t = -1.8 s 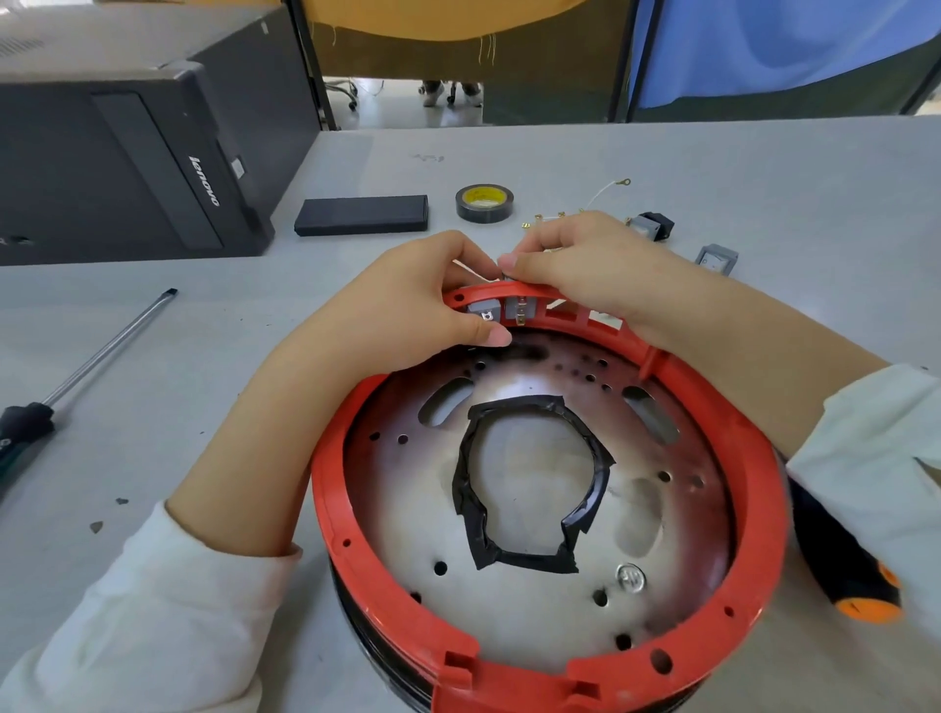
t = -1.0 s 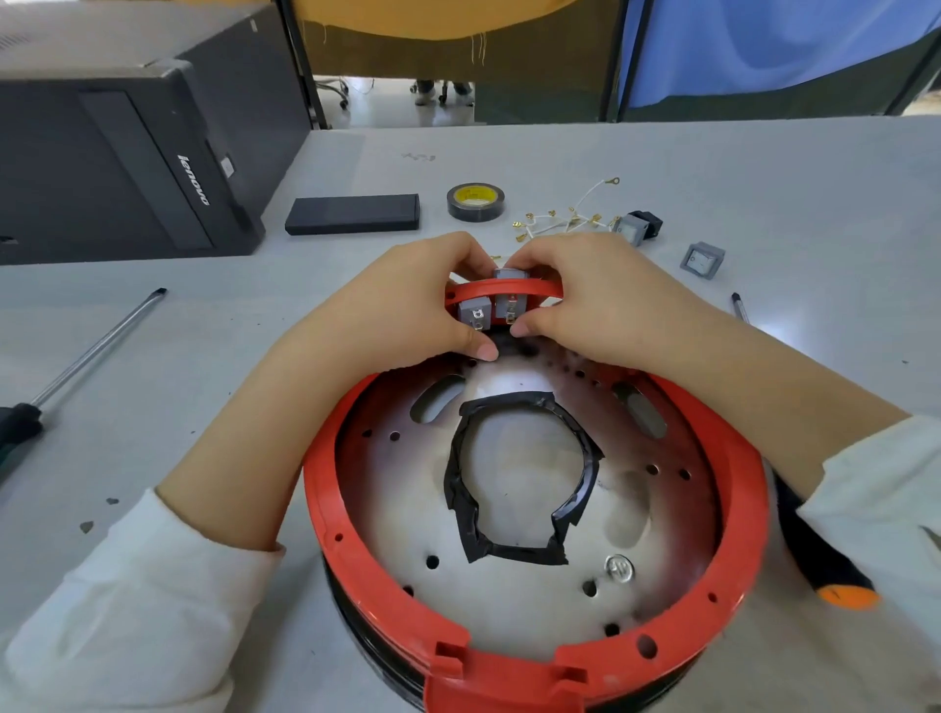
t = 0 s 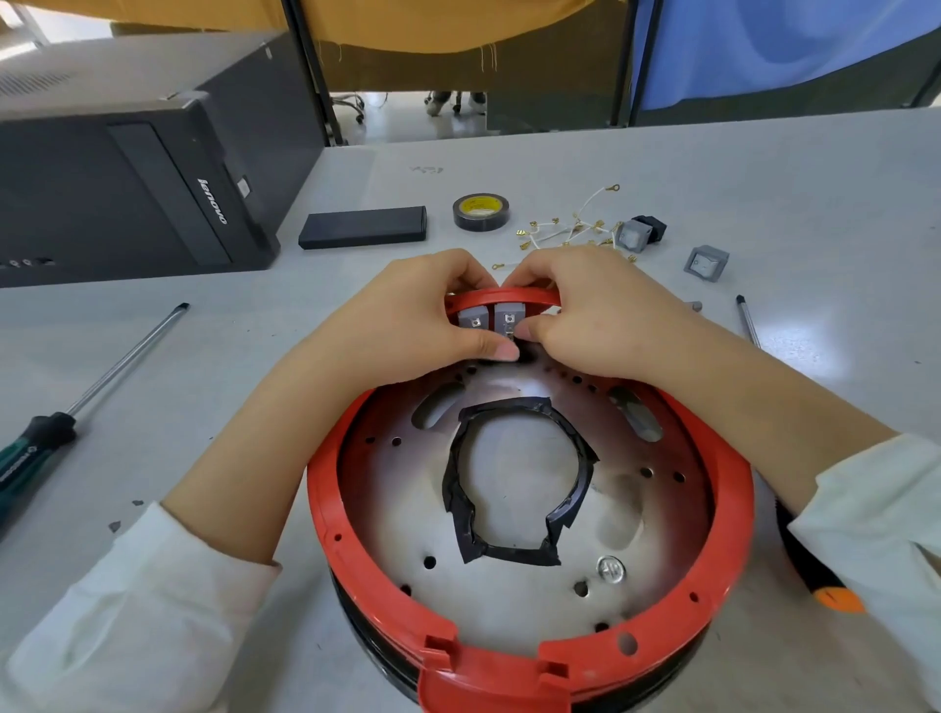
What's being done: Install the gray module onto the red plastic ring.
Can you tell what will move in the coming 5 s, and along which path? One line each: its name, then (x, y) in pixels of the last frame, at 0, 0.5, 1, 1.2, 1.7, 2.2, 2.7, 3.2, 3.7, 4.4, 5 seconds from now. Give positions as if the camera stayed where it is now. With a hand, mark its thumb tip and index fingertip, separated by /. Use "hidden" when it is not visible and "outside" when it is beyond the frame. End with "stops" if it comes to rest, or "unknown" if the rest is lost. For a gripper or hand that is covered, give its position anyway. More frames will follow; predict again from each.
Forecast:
red plastic ring on round metal base: (529, 497) (543, 482) (564, 476) (563, 478) (566, 475) (557, 495) (559, 501) (568, 500) stops
gray switch module: (509, 316) (528, 315) (542, 309) (543, 310) (544, 309) (517, 324) (509, 328) (500, 333) stops
gray switch module: (706, 263) (706, 263) (697, 264) (680, 261) (652, 275) (615, 221) (536, 251) (516, 246) (551, 251) (534, 312) (534, 315)
left hand: (518, 352)/(499, 295) (536, 326)/(531, 290) (550, 317)/(544, 289) (552, 317)/(545, 289) (553, 318)/(545, 288) (525, 334)/(515, 308) (570, 300)/(536, 259) (499, 229)/(496, 233) (519, 270)/(525, 295) (524, 274)/(525, 287) (522, 276)/(530, 285)
right hand: (517, 321)/(496, 289) (544, 281)/(531, 267) (700, 278)/(675, 254) (689, 278)/(667, 241) (630, 289)/(629, 266) (552, 240)/(594, 208) (527, 248)/(508, 227) (512, 285)/(502, 221) (525, 277)/(533, 245) (505, 271)/(520, 275) (505, 267)/(520, 284)

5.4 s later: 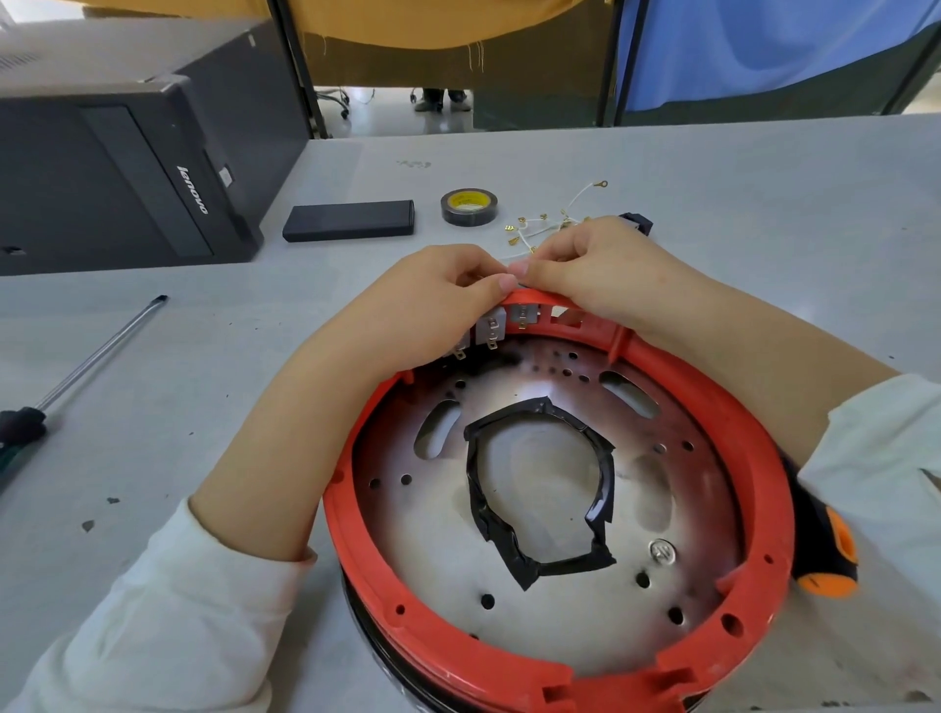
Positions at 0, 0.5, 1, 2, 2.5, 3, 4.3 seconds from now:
red plastic ring on round metal base: (556, 500) (559, 502) (558, 503) (554, 500) (563, 458) (567, 458) (540, 500)
gray switch module: (523, 313) (522, 288) (528, 306) (527, 325) (534, 300) (532, 299) (519, 326)
gray switch module: (622, 229) (622, 229) (622, 229) (622, 229) (620, 232) (618, 234) (571, 276)
left hand: (513, 265)/(520, 284) (539, 310)/(523, 292) (530, 295)/(522, 293) (523, 297)/(513, 305) (531, 275)/(521, 284) (530, 273)/(520, 282) (521, 298)/(524, 297)
right hand: (503, 261)/(515, 289) (516, 298)/(505, 310) (559, 311)/(517, 287) (558, 310)/(516, 298) (573, 229)/(542, 216) (621, 245)/(616, 237) (559, 292)/(538, 258)

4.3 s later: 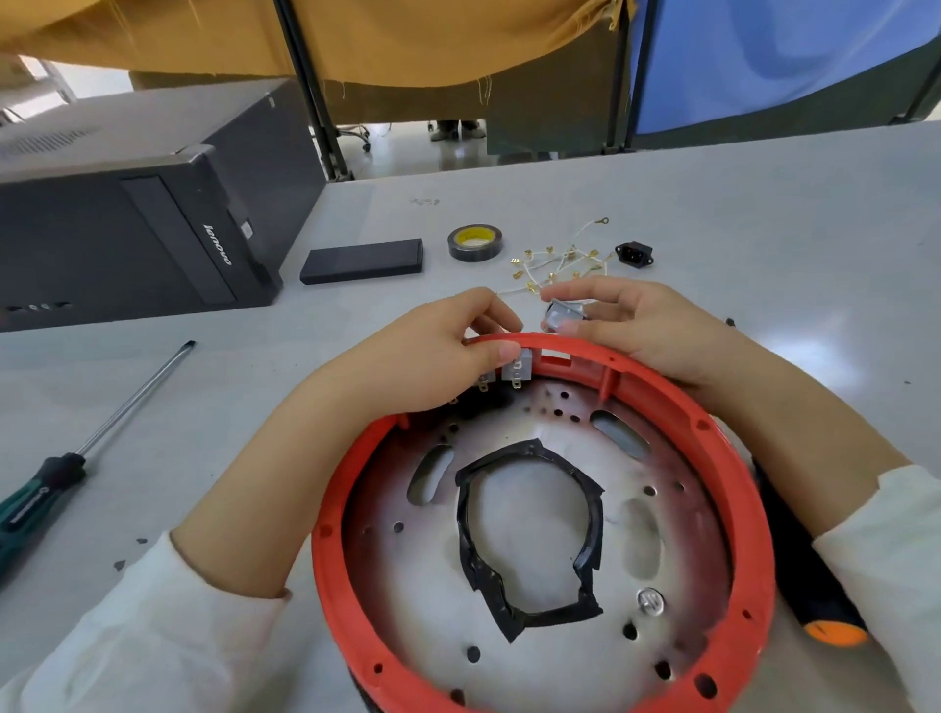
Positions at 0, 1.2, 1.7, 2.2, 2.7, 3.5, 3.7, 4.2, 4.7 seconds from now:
gray switch module: (562, 318) (570, 353) (568, 338) (565, 344) (567, 347) (566, 349) (566, 351) (565, 361) (561, 358)
left hand: (517, 337)/(520, 336) (536, 339)/(563, 336) (522, 331)/(549, 333) (552, 342)/(569, 316) (549, 337)/(570, 322) (548, 334)/(572, 329) (547, 334)/(570, 329) (548, 334)/(566, 335) (557, 333)/(562, 335)
right hand: (555, 330)/(533, 298) (553, 307)/(571, 336) (559, 356)/(557, 339) (560, 307)/(557, 336) (550, 336)/(552, 346) (557, 362)/(553, 349) (557, 365)/(552, 350) (556, 370)/(555, 354) (554, 363)/(550, 348)

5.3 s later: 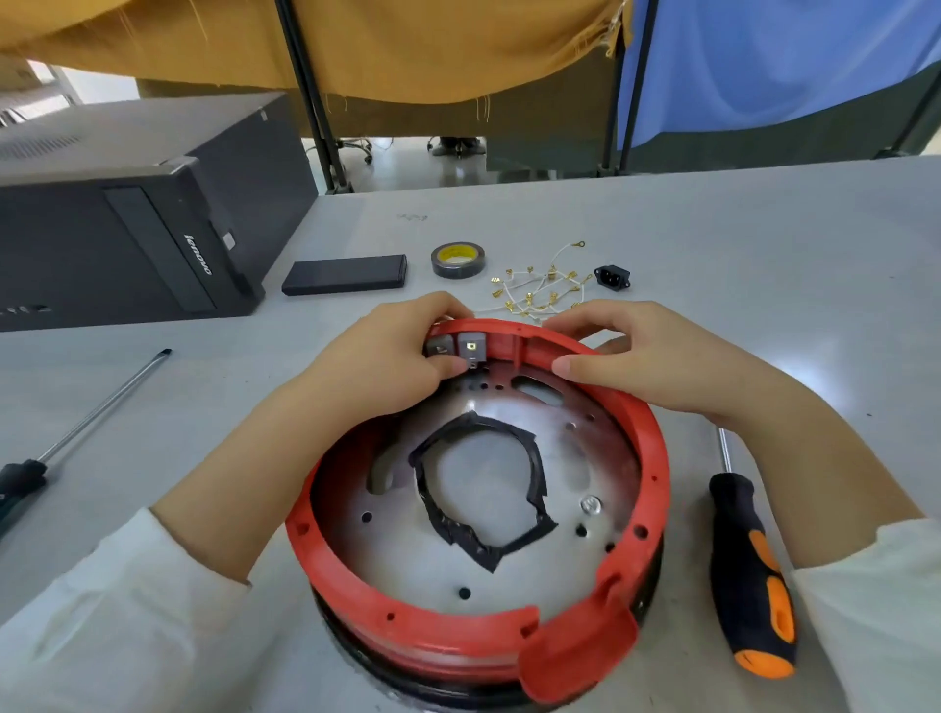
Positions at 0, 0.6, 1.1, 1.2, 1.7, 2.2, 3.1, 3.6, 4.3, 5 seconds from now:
red plastic ring on round metal base: (479, 500) (482, 492) (522, 469) (518, 464) (483, 471) (490, 486) (504, 510) (502, 529) stops
gray switch module: hidden hidden hidden hidden hidden (324, 558) (426, 688) outside outside outside
gray switch module: (440, 347) hidden hidden hidden hidden (359, 596) (501, 705) outside outside outside
gray switch module: (472, 345) hidden hidden hidden hidden hidden (577, 696) outside outside outside
black power socket: (612, 276) (612, 276) (612, 276) (607, 274) (616, 302) (598, 323) (528, 310) (495, 323) stops
left hand: (468, 360)/(476, 319) (496, 323)/(483, 334) (444, 323)/(419, 338) (428, 324)/(404, 342) (424, 311)/(455, 295) (466, 328)/(483, 296) (432, 347)/(455, 331) (474, 318)/(488, 321) (466, 320)/(477, 335) (479, 309)/(492, 312)
right hand: (547, 361)/(530, 332) (534, 341)/(521, 336) (629, 299)/(622, 274) (624, 294)/(609, 263) (615, 299)/(627, 284) (579, 316)/(582, 322) (520, 306)/(497, 295) (492, 331)/(487, 303) (515, 336)/(492, 298) (484, 341)/(487, 305)

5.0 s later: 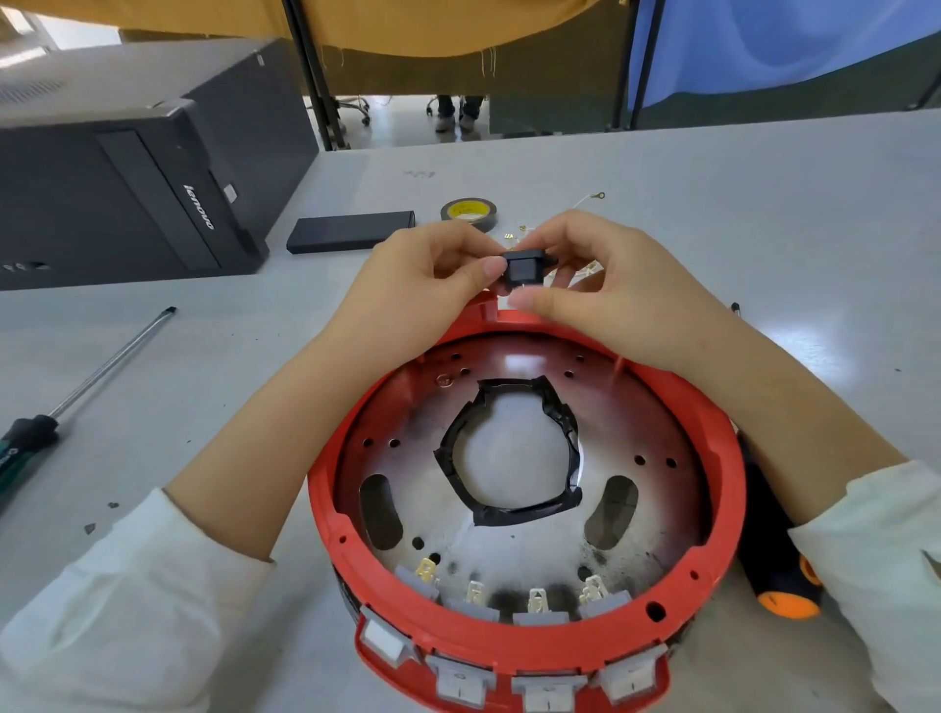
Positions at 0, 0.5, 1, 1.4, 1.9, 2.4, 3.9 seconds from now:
black power socket: (525, 268) (522, 282) (521, 284) (516, 285) (517, 289) (517, 293) (516, 301)
left hand: (501, 259)/(514, 261) (492, 271)/(509, 282) (490, 273)/(511, 282) (486, 274)/(505, 279) (483, 275)/(501, 280) (487, 285)/(506, 279) (502, 266)/(496, 296)
right hand: (507, 291)/(510, 254) (508, 302)/(505, 257) (506, 307)/(500, 257) (539, 280)/(517, 259) (551, 283)/(526, 269) (556, 289)/(525, 273) (521, 282)/(500, 285)

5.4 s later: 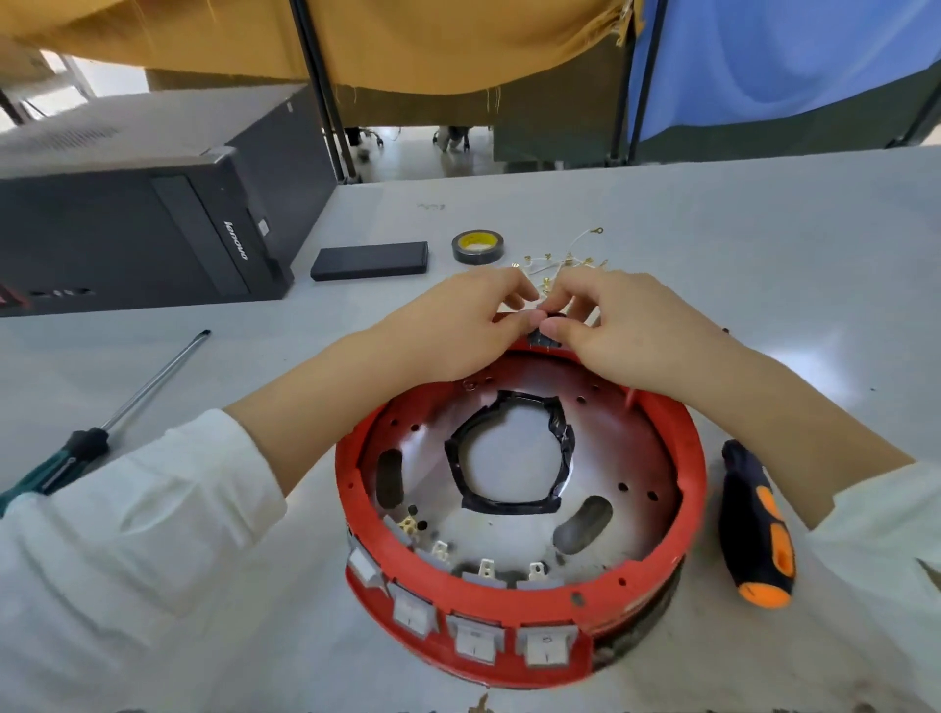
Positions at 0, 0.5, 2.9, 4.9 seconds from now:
red plastic ring on round metal base: (519, 492) (505, 457) (487, 385) (500, 386)
gray switch module: (413, 612) (378, 543) (455, 294) hidden
gray switch module: (475, 638) (420, 563) (430, 301) hidden
gray switch module: (545, 645) hidden (408, 312) hidden
black power socket: (545, 334) (586, 328) (552, 419) (558, 433)
left hand: (541, 308)/(539, 302) (678, 432)/(637, 393) (559, 385)/(577, 370) unknown
right hand: (533, 320)/(535, 320) (584, 320)/(572, 279) (532, 411)/(527, 405) (565, 405)/(572, 407)

